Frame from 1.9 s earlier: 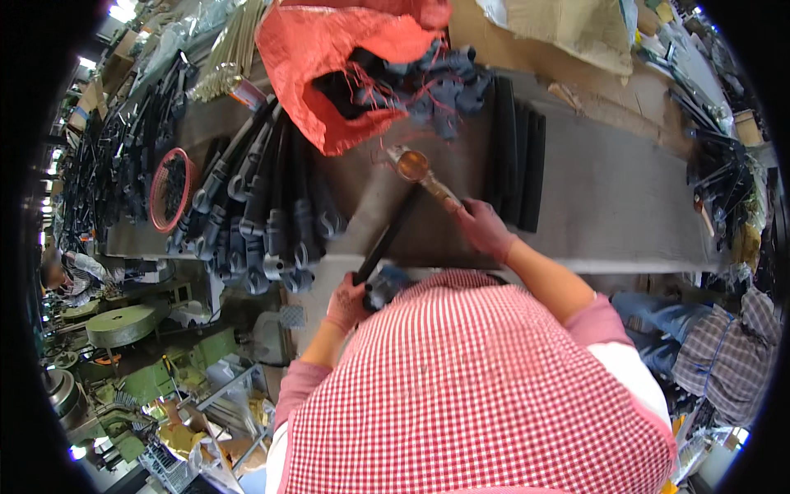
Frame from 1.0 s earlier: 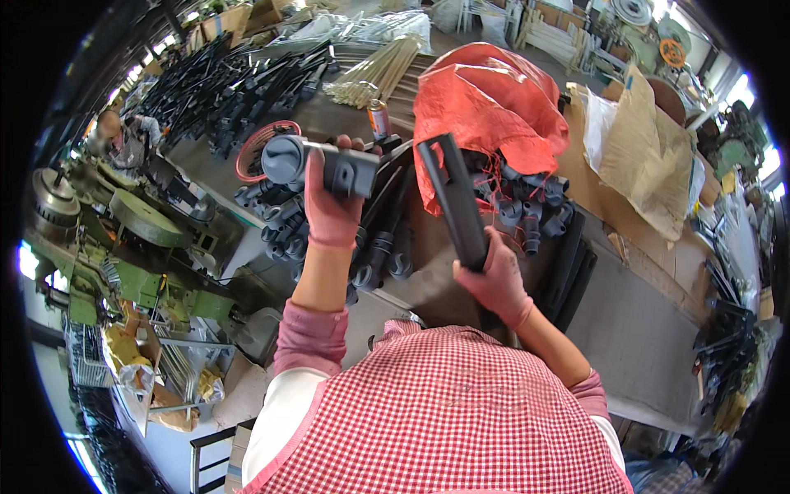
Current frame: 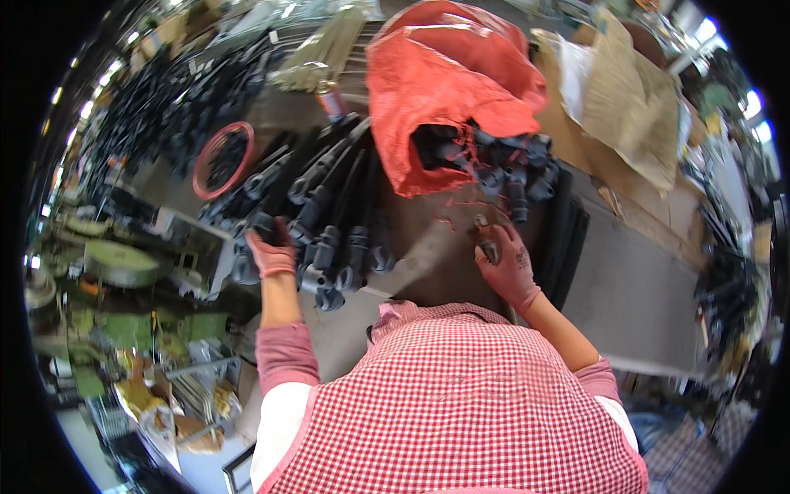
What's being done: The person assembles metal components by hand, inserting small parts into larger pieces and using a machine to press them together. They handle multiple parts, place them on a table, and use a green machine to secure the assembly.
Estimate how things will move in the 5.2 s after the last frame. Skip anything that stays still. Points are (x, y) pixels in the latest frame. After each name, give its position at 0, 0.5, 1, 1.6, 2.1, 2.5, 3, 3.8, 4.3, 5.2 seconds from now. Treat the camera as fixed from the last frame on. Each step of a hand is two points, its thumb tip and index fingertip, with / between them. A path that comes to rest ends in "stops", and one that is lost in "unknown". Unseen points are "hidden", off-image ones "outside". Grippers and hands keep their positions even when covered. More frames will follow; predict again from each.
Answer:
wooden-handled mallet: (488, 243) (488, 243) (488, 243) (488, 243) (488, 243) (488, 243) (488, 243) (489, 236) (490, 232) (505, 256)
grey plastic hinge joint: hidden (498, 179) (497, 205) (412, 291) (416, 150) (368, 100) (361, 140) (305, 216) (441, 247) (405, 324)
black slotted metal tube: hidden (574, 245) (579, 250) (600, 220) (548, 185) (508, 218) (476, 244) (422, 256) (487, 174) (441, 275)
left hand: (245, 228)/(258, 219) (516, 199)/(508, 194) (508, 200)/(500, 203) (411, 293)/(423, 300) (447, 225)/(460, 149) (387, 100)/(411, 79) (393, 159)/(421, 150) (289, 201)/(307, 184) (446, 278)/(449, 255) (399, 339)/(397, 317)
right hand: (482, 251)/(487, 233) (573, 276)/(584, 271) (563, 293)/(587, 286) (584, 260)/(591, 262) (553, 263)/(572, 244) (530, 284)/(516, 275) (504, 308)/(504, 307) (476, 296)/(467, 273) (497, 240)/(507, 228) (526, 282)/(529, 294)

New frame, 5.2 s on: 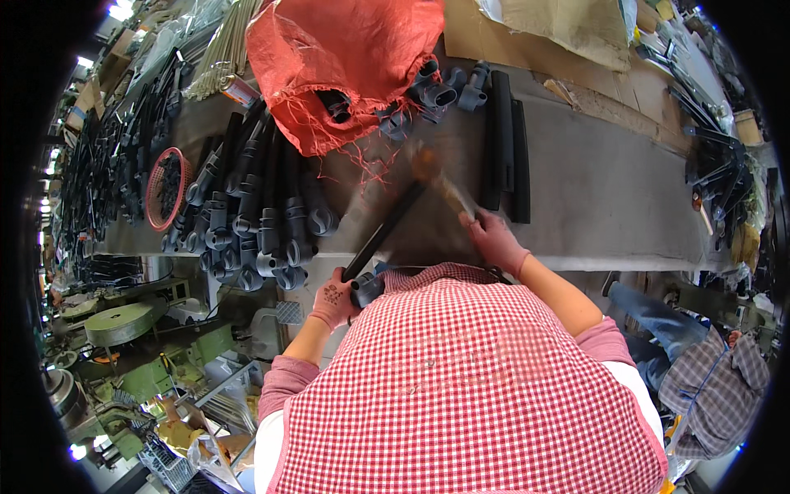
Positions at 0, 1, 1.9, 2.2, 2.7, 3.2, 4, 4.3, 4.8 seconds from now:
grey plastic hinge joint: (365, 289) (339, 277) outside outside outside (516, 64) (192, 245) hidden hidden
black slotted metal tube: (386, 228) (392, 226) (499, 91) (512, 80) (531, 121) (525, 148) (188, 193) (204, 148) hidden
left hand: (364, 306)/(356, 284) (375, 272)/(382, 255) outside outside (548, 21)/(552, 15) (534, 83)/(544, 82) (198, 239)/(180, 230) (200, 174)/(190, 167) (457, 90)/(455, 65)
right hand: (463, 212)/(474, 223) (454, 219)/(455, 219) (522, 169)/(545, 130) (527, 167)/(550, 116) (533, 187)/(548, 150) (526, 179)/(540, 153) (401, 209)/(402, 194) (460, 201)/(465, 190) (528, 191)/(543, 179)

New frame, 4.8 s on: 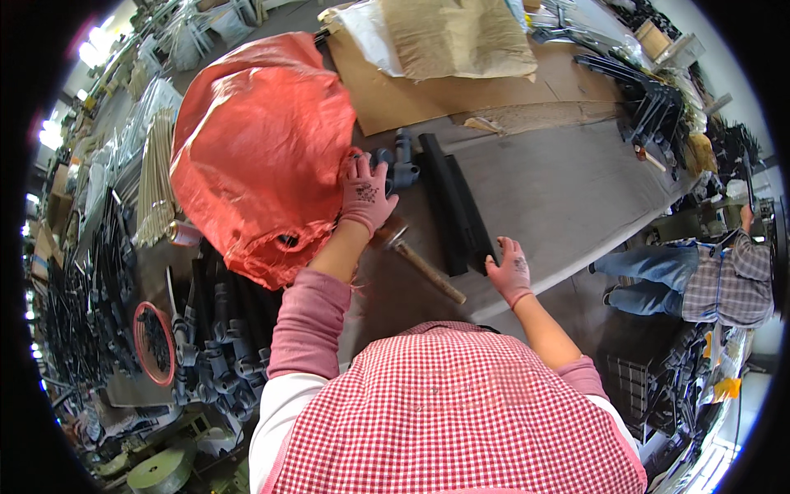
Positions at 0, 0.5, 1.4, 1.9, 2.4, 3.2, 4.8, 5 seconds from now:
grey plastic hinge joint: (402, 161) (411, 148) (390, 114) (273, 250) (249, 416) hidden hidden hidden
black slotted metal tube: (473, 216) (475, 203) (471, 213) (441, 269) (263, 327) hidden hidden hidden
grey plastic hinge joint: hidden hidden hidden hidden hidden (392, 160) (430, 197) (414, 189)
black slotted metal tube: hidden hidden hidden hidden (423, 319) (475, 203) (495, 265) (498, 273)
left hand: (392, 191)/(382, 165) (407, 149)/(406, 144) (384, 103)/(392, 73) (303, 229)/(315, 182) (234, 425)/(235, 409) (408, 147)/(418, 134) (454, 192)/(425, 131) (414, 152)/(431, 151)
right hand: (491, 258)/(501, 239) (501, 247)/(515, 222) (492, 315)/(504, 293) (490, 357)/(495, 329) (412, 339)/(409, 323) (502, 245)/(504, 234) (477, 273)/(448, 221) (480, 261)/(471, 239)

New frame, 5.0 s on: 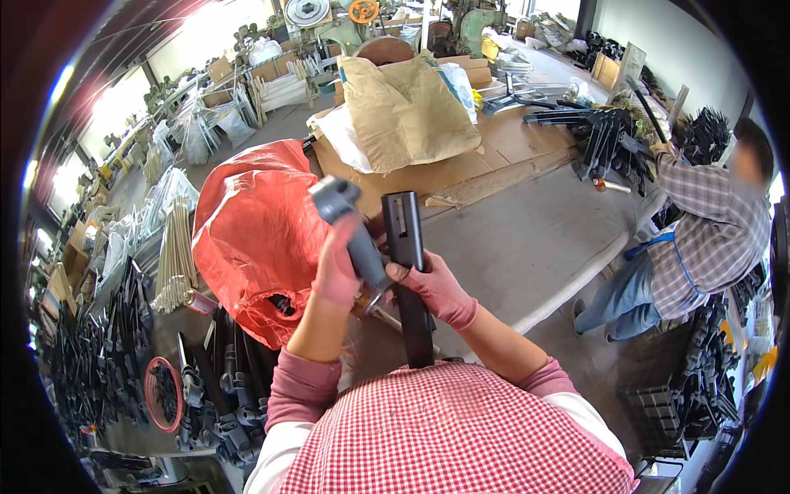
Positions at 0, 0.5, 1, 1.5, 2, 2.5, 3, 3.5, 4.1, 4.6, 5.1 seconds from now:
grey plastic hinge joint: (351, 232) (339, 176) (308, 283) (240, 427) hidden hidden hidden hidden hidden hidden hidden
black slotted metal tube: (410, 278) (396, 295) (374, 353) (242, 376) hidden hidden hidden hidden hidden hidden hidden
grey plastic hinge joint: hidden hidden hidden (349, 286) (351, 265) (353, 266) (376, 250) (281, 265) (288, 336) (237, 428) (239, 423)
black slotted metal tube: (417, 283) (417, 283) (417, 283) (417, 283) (417, 283) (417, 283) (417, 283) (392, 279) (382, 342) (221, 384) (232, 364)
left hand: (346, 209)/(359, 210) (347, 172)/(352, 161) (320, 305)/(329, 293) (227, 438)/(228, 425) (373, 283)/(376, 272) (335, 280)/(335, 280) (368, 261)/(366, 253) (275, 252)/(281, 247) (289, 346)/(296, 332) (219, 435)/(223, 425) (198, 459)/(200, 458)
right hand: (391, 267)/(391, 260) (372, 294)/(378, 283) (390, 385)/(382, 364) (398, 346)/(395, 347) (423, 304)/(429, 287) (371, 283)/(380, 270) (381, 272)/(380, 267) (403, 306)/(408, 285) (385, 371)/(371, 349) (354, 391)/(346, 375) (388, 407)/(392, 395)

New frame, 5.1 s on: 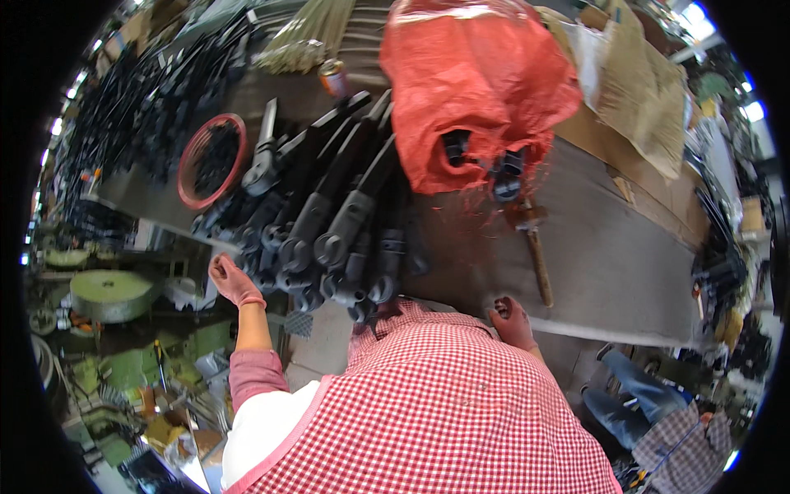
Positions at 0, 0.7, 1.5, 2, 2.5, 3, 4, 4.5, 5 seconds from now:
left hand: (218, 257)/(221, 256) (263, 306)/(277, 303) (220, 158)/(222, 139) (222, 155)/(225, 149) (207, 143)/(215, 140) (195, 144)/(205, 144) (204, 152)/(207, 149) (203, 152)/(208, 147) (197, 145)/(200, 141)

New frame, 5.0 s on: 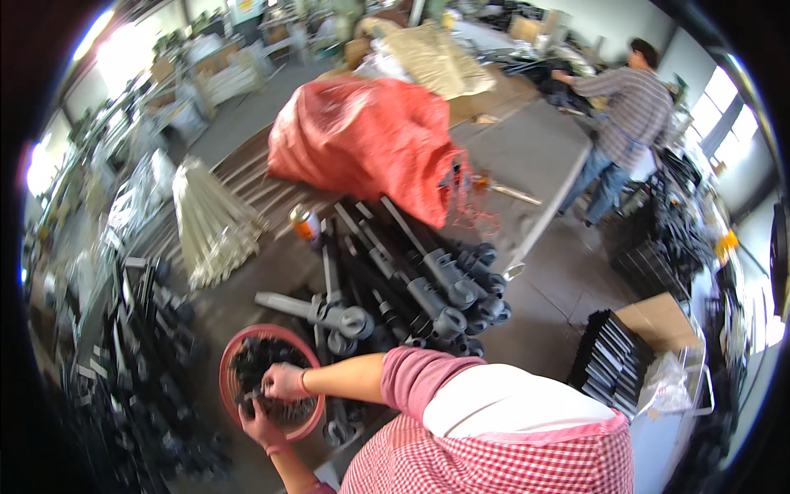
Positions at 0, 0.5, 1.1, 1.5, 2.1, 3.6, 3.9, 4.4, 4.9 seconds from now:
red basket of small black parts: (272, 380) (272, 380) (272, 380) (272, 380) (272, 380) (253, 431) (245, 426) stops
small black plastic clip: (248, 405) (242, 422) (276, 424) (311, 449) (299, 453) (292, 394) (292, 394) hidden hidden
small black plastic clip: hidden hidden hidden hidden hidden hidden (256, 446) (288, 387) (262, 414)
handful of small metal springs: (265, 388) (278, 415) (291, 432) (324, 453) (313, 458) (302, 394) (319, 390) (306, 387) (285, 405)
left hand: (254, 396)/(250, 392) (245, 429)/(252, 422) (278, 443)/(274, 431) (312, 463)/(307, 458) (302, 465)/(303, 459) (270, 459)/(271, 457) (263, 448)/(259, 452) (301, 394)/(294, 386) (276, 416)/(273, 408)
right hand: (267, 392)/(267, 393) (262, 404)/(259, 414) (280, 429)/(278, 428) (306, 452)/(308, 454) (316, 468)/(305, 460) (291, 388)/(298, 395) (302, 388)/(298, 392) (291, 378)/(292, 381) (286, 387)/(275, 389)

